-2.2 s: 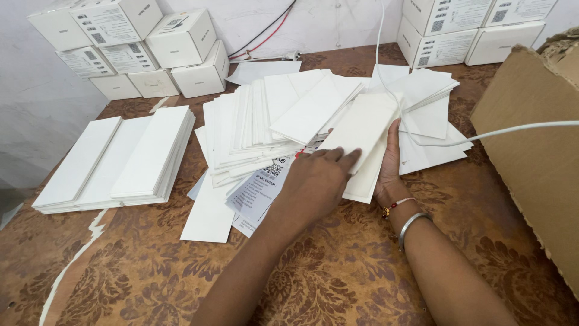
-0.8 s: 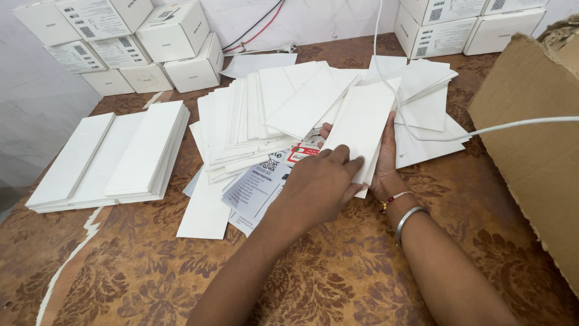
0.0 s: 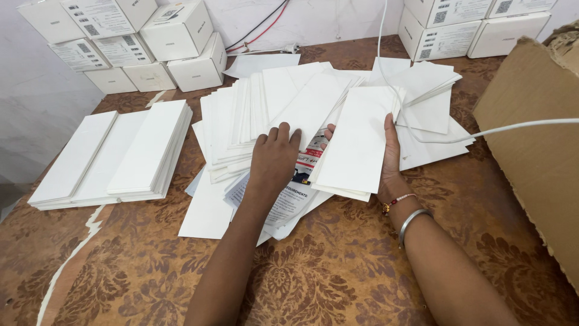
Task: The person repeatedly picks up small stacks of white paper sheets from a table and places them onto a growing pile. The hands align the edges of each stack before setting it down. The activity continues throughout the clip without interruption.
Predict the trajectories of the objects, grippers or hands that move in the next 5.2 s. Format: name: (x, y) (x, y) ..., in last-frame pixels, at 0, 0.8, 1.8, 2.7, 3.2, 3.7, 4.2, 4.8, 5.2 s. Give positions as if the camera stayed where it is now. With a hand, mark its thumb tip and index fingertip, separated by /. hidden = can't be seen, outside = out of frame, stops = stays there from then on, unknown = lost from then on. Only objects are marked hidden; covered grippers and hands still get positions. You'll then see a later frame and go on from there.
stack of white paper sheets: (358, 141) (357, 141) (359, 141) (355, 142) (359, 139) (357, 142) (355, 137) (335, 147) (320, 144)
left hand: (287, 150)/(296, 129) (312, 147)/(304, 119) (344, 198)/(355, 171) (295, 150)/(298, 130) (356, 194)/(347, 166) (288, 152)/(294, 130) (339, 183)/(336, 172) (335, 220)/(316, 182) (324, 253)/(296, 169)
right hand: (392, 115)/(348, 113) (394, 113)/(347, 111) (395, 115)/(345, 113) (389, 115)/(344, 117) (397, 113)/(342, 112) (392, 115)/(343, 115) (393, 113)/(350, 114) (347, 118)/(313, 128) (319, 130)/(299, 131)

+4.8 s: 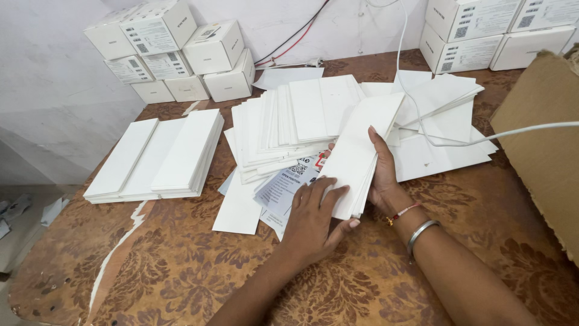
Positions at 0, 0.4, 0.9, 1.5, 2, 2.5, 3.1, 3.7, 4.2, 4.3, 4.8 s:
stack of white paper sheets: (361, 154) (347, 150) (336, 168) (349, 129) (348, 117) (328, 129) (342, 141) (347, 142) (331, 139) (308, 140) (141, 142)
left hand: (361, 220)/(343, 185) (350, 251)/(324, 174) (346, 243)/(317, 183) (338, 238)/(315, 165) (331, 218)/(305, 163) (336, 228)/(306, 156) (338, 232)/(308, 162) (339, 237)/(313, 166) (323, 230)/(286, 162) (299, 225)/(261, 163) (154, 195)/(97, 160)
right hand: (373, 128)/(339, 138) (348, 137)/(327, 140) (344, 143)/(314, 155) (332, 142)/(325, 129) (315, 160)/(341, 115) (303, 180)/(324, 132) (315, 179)/(330, 114) (317, 179)/(320, 132) (327, 133)/(302, 127) (306, 124)/(280, 122) (165, 197)/(165, 167)

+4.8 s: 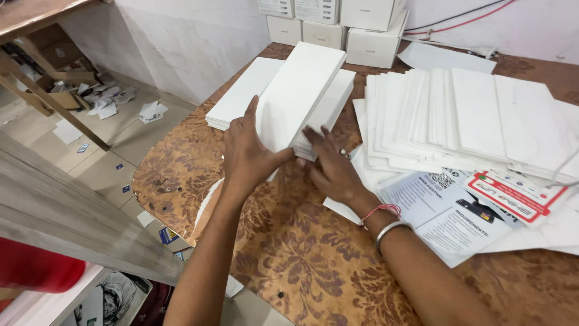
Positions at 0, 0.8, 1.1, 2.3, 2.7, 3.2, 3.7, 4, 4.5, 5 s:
stack of white paper sheets: (299, 95) (277, 90) (280, 92) (282, 97) (279, 97) (278, 96) (281, 101) stops
left hand: (289, 155)/(251, 99) (280, 116)/(250, 82) (277, 121)/(251, 86) (277, 105)/(257, 95) (282, 124)/(257, 110) (277, 123)/(257, 111) (254, 105)/(235, 95) (255, 105)/(235, 94) (275, 124)/(258, 102) (387, 134)/(389, 112)
right hand: (301, 163)/(306, 129) (298, 171)/(302, 135) (299, 170)/(303, 135) (300, 168)/(306, 136) (301, 170)/(306, 137) (303, 169)/(303, 138) (304, 169)/(304, 139) (303, 170)/(304, 138) (321, 164)/(320, 149) (522, 218)/(498, 202)

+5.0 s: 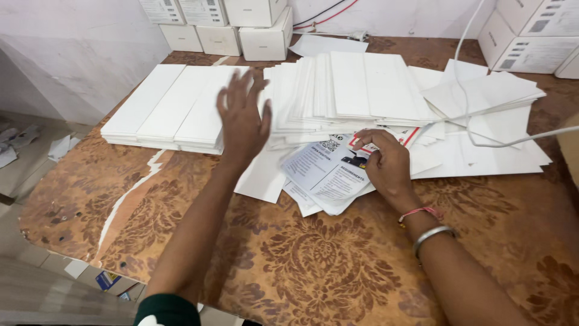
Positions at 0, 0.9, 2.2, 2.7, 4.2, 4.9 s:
second stack of white paper sheets: hidden (378, 86) (374, 97) (408, 137) (417, 132) (412, 136)
left hand: (267, 107)/(262, 86) (389, 129)/(389, 104) (348, 133)/(369, 110) (368, 149)/(370, 120) (421, 196)/(438, 169) (369, 134)/(377, 108)
right hand: (378, 153)/(357, 144) (417, 132)/(432, 117) (413, 120)/(401, 108) (468, 127)/(396, 112) (466, 133)/(398, 117) (463, 127)/(401, 110)

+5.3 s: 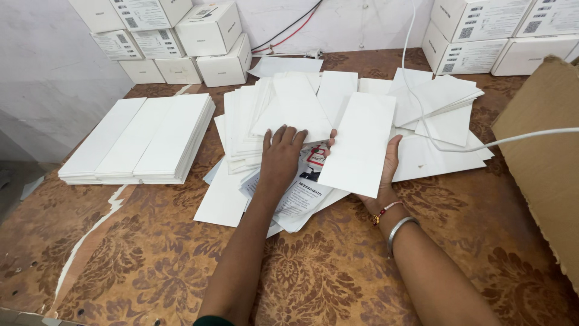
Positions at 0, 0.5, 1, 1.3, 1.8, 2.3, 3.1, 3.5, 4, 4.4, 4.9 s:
left hand: (295, 148)/(305, 131) (282, 143)/(294, 121) (332, 149)/(346, 138) (350, 177)/(357, 162) (322, 145)/(325, 140) (314, 154)/(314, 132) (332, 167)/(333, 156) (289, 152)/(286, 128) (296, 136)/(313, 117) (372, 190)/(379, 162) (332, 130)/(327, 114)

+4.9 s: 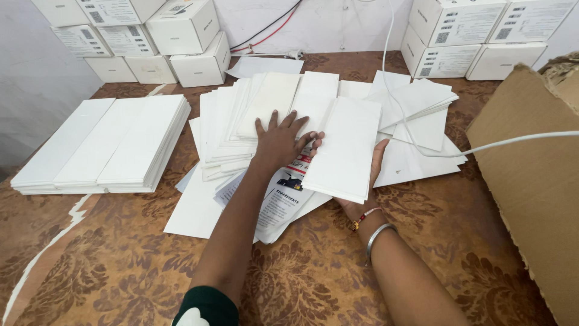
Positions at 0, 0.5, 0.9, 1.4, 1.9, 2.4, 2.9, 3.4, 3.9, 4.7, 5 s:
cream paper sheet: (270, 101) (270, 101) (270, 101) (270, 101) (270, 101) (260, 121) (330, 155) (346, 155) (350, 154) (341, 161) (339, 162)
left hand: (310, 136)/(305, 119) (285, 152)/(290, 133) (267, 152)/(276, 136) (293, 163)/(323, 150) (289, 157)/(301, 132) (264, 149)/(273, 126) (356, 201)/(357, 167) (311, 119)/(304, 101) (316, 135)/(302, 117) (304, 204)/(285, 147) (294, 173)/(283, 145)
right hand: (390, 140)/(333, 125) (391, 141)/(331, 125) (387, 139)/(330, 125) (380, 139)/(329, 130) (380, 137)/(329, 129) (377, 137)/(329, 132) (382, 141)/(333, 131) (389, 141)/(333, 126) (392, 139)/(335, 126) (382, 140)/(331, 129) (382, 138)/(332, 127)

